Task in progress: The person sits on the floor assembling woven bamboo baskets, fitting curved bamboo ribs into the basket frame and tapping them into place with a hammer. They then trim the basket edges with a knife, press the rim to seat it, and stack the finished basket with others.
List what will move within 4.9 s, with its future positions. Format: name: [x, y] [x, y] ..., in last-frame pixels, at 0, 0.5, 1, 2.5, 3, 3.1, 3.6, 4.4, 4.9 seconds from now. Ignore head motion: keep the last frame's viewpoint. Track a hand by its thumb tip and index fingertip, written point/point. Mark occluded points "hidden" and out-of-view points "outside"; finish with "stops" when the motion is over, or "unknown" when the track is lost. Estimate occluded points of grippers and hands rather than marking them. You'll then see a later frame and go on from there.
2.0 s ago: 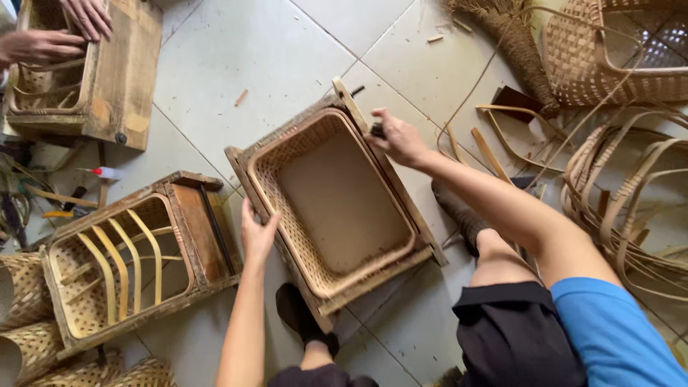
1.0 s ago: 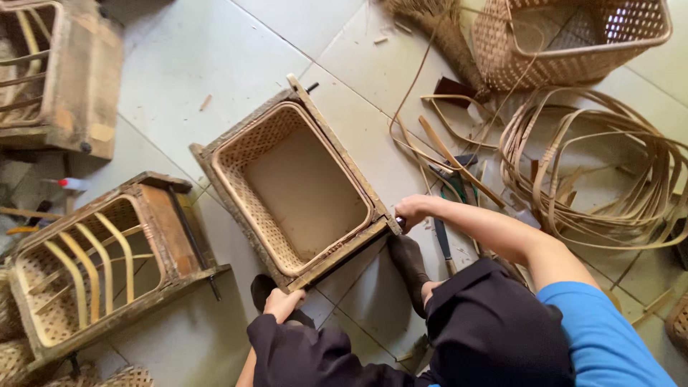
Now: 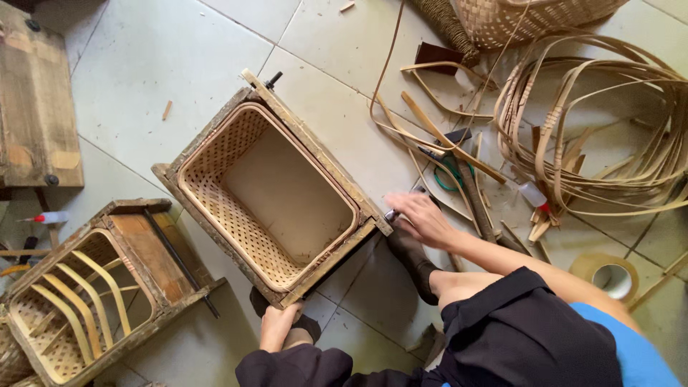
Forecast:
wooden mold holding a woven basket: [270, 196] [270, 195] [266, 198] [275, 192] [279, 186] [278, 184] [259, 195] [286, 167] [278, 177]
knife with dark blade and wooden handle: [453, 255] [453, 255] [453, 255] [453, 255] [453, 255] [453, 255] [453, 255] [317, 152] [168, 244]
small metal socket wrench with black handle: [392, 217] hidden hidden hidden hidden hidden [506, 220] hidden hidden
left hand: [298, 304]/[293, 305] [298, 304]/[292, 306] [292, 305]/[287, 303] [300, 299]/[294, 294] [302, 296]/[299, 297] [301, 292]/[297, 298] [289, 292]/[293, 289] [308, 245]/[302, 257] [302, 254]/[295, 243]
right hand: [399, 222]/[390, 203] [385, 214]/[372, 199] [383, 211]/[376, 208] [375, 276]/[350, 289] [403, 253]/[374, 250] [412, 236]/[396, 223] [445, 246]/[445, 228] [357, 115]/[351, 112] [207, 188]/[191, 176]

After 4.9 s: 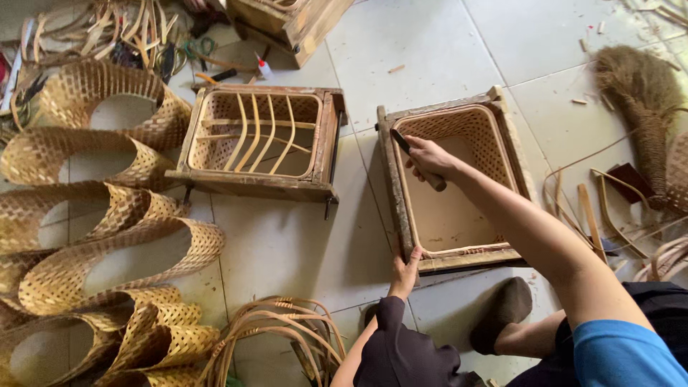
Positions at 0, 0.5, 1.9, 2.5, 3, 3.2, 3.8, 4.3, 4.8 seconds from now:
knife with dark blade and wooden handle: [417, 159] [415, 157] [473, 270] [450, 277] [462, 277] [448, 247] [441, 242] [443, 181] [461, 99]
left hand: [427, 248]/[409, 238] [433, 255]/[406, 231] [428, 261]/[417, 248] [425, 260]/[410, 239] [427, 261]/[410, 240] [426, 260]/[406, 237] [426, 261]/[405, 234] [417, 247]/[405, 239] [410, 257]/[398, 245]
right hand: [410, 149]/[400, 134] [409, 150]/[397, 132] [451, 261]/[444, 264] [432, 267]/[440, 280] [450, 275]/[450, 269] [426, 234]/[437, 246] [427, 232]/[430, 234] [430, 177]/[442, 189] [436, 113]/[434, 109]

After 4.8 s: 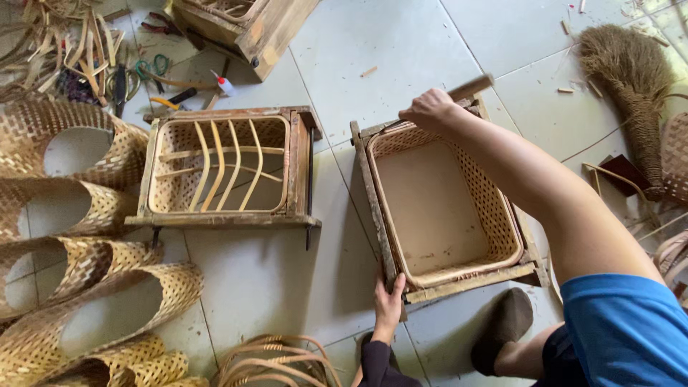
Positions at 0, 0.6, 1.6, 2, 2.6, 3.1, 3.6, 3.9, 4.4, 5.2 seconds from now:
knife with dark blade and wooden handle: [439, 103] [424, 90] [418, 91] [451, 112] [513, 280] [582, 272] [582, 268] [552, 269] [583, 260] [587, 286]
left hand: [402, 275]/[388, 260] [398, 282]/[383, 266] [400, 280]/[385, 262] [400, 281]/[380, 275] [429, 290]/[427, 279] [428, 291]/[424, 282] [428, 293]/[423, 284] [427, 293]/[421, 284] [442, 293]/[439, 280] [470, 282]/[463, 271]
right hand: [414, 117]/[411, 113] [406, 112]/[407, 110] [395, 107]/[401, 110] [421, 122]/[420, 116] [484, 278]/[485, 272] [527, 275]/[525, 267] [538, 268]/[544, 262] [535, 260]/[541, 262] [542, 238]/[549, 248] [554, 268]/[551, 248]

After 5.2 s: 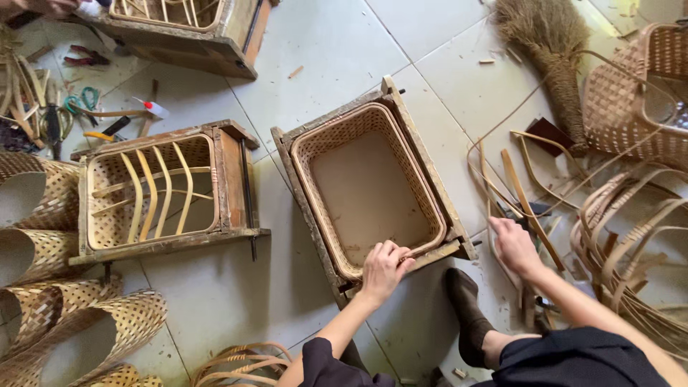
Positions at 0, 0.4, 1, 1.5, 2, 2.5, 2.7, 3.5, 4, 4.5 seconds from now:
wooden mold holding a woven basket: [369, 188] [368, 190] [362, 193] [363, 197] [366, 202] [368, 204] stops
knife with dark blade and wooden handle: [516, 247] [489, 245] [489, 245] [489, 245] [500, 257] [427, 97] [407, 80] [406, 79] [413, 59] [418, 80]
left hand: [412, 261]/[405, 252] [414, 261]/[406, 253] [404, 266]/[398, 259] [399, 270]/[396, 265] [327, 217]/[306, 194] [317, 218]/[297, 188] stops
right hand: [496, 233]/[491, 215] [460, 266]/[463, 226] [450, 268]/[454, 235] [465, 276]/[453, 244] [484, 256]/[492, 240] [401, 103]/[392, 103] [394, 94]/[397, 95] [391, 94]/[394, 90] [411, 87]/[415, 78] [406, 86]/[409, 85]

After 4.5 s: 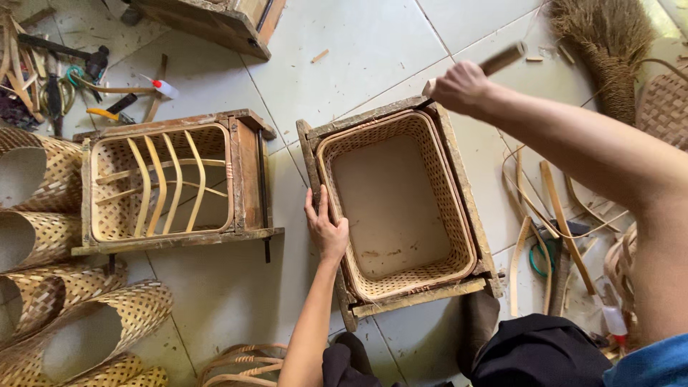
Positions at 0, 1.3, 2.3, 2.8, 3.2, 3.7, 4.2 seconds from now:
knife with dark blade and wooden handle: [464, 80] [386, 80] [494, 192] [535, 247] [525, 266] stops
left hand: [338, 222]/[322, 186] [340, 220]/[325, 185] [378, 236]/[367, 207] [435, 293]/[434, 279] [454, 290]/[448, 275] [452, 287]/[446, 277] [449, 289]/[442, 280]
right hand: [444, 82]/[448, 82] [378, 100]/[387, 95] [477, 189]/[470, 189] [522, 245]/[516, 233] [490, 302]/[486, 269] [475, 303]/[486, 261] [476, 302]/[482, 267]

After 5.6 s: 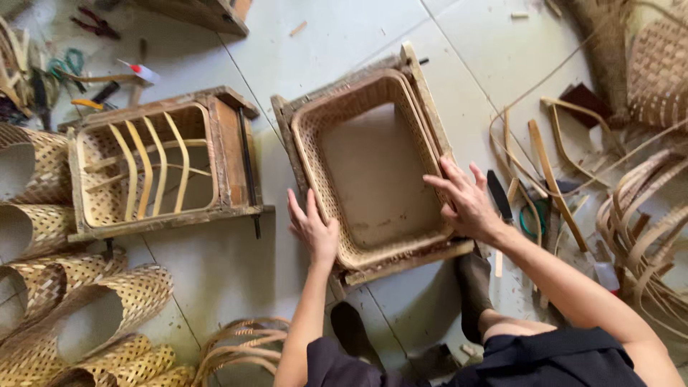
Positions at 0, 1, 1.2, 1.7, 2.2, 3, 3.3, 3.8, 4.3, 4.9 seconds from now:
wooden mold holding a woven basket: [373, 172] [379, 168] [381, 167] [381, 168] [377, 169] [389, 156] [334, 68] [343, 73] [345, 71] [349, 72]
knife with dark blade and wooden handle: [507, 217] [507, 217] [507, 217] [507, 217] [505, 222] [475, 239] [434, 212] [414, 189] [415, 187] [419, 183]
left hand: [332, 217]/[309, 187] [349, 286]/[338, 273] [354, 285]/[343, 271] [394, 278]/[390, 244] [405, 267]/[400, 248] [362, 135]/[358, 102] [301, 20]/outside outside/[279, 4] outside/[277, 3] outside/[283, 0]
right hand: [451, 205]/[430, 177] [396, 260]/[394, 251] [397, 258]/[396, 248] [422, 247]/[410, 236] [491, 229]/[500, 207] [462, 226]/[457, 217] [420, 201]/[416, 198] [401, 175]/[392, 176] [403, 172]/[395, 175] [403, 171]/[400, 175]

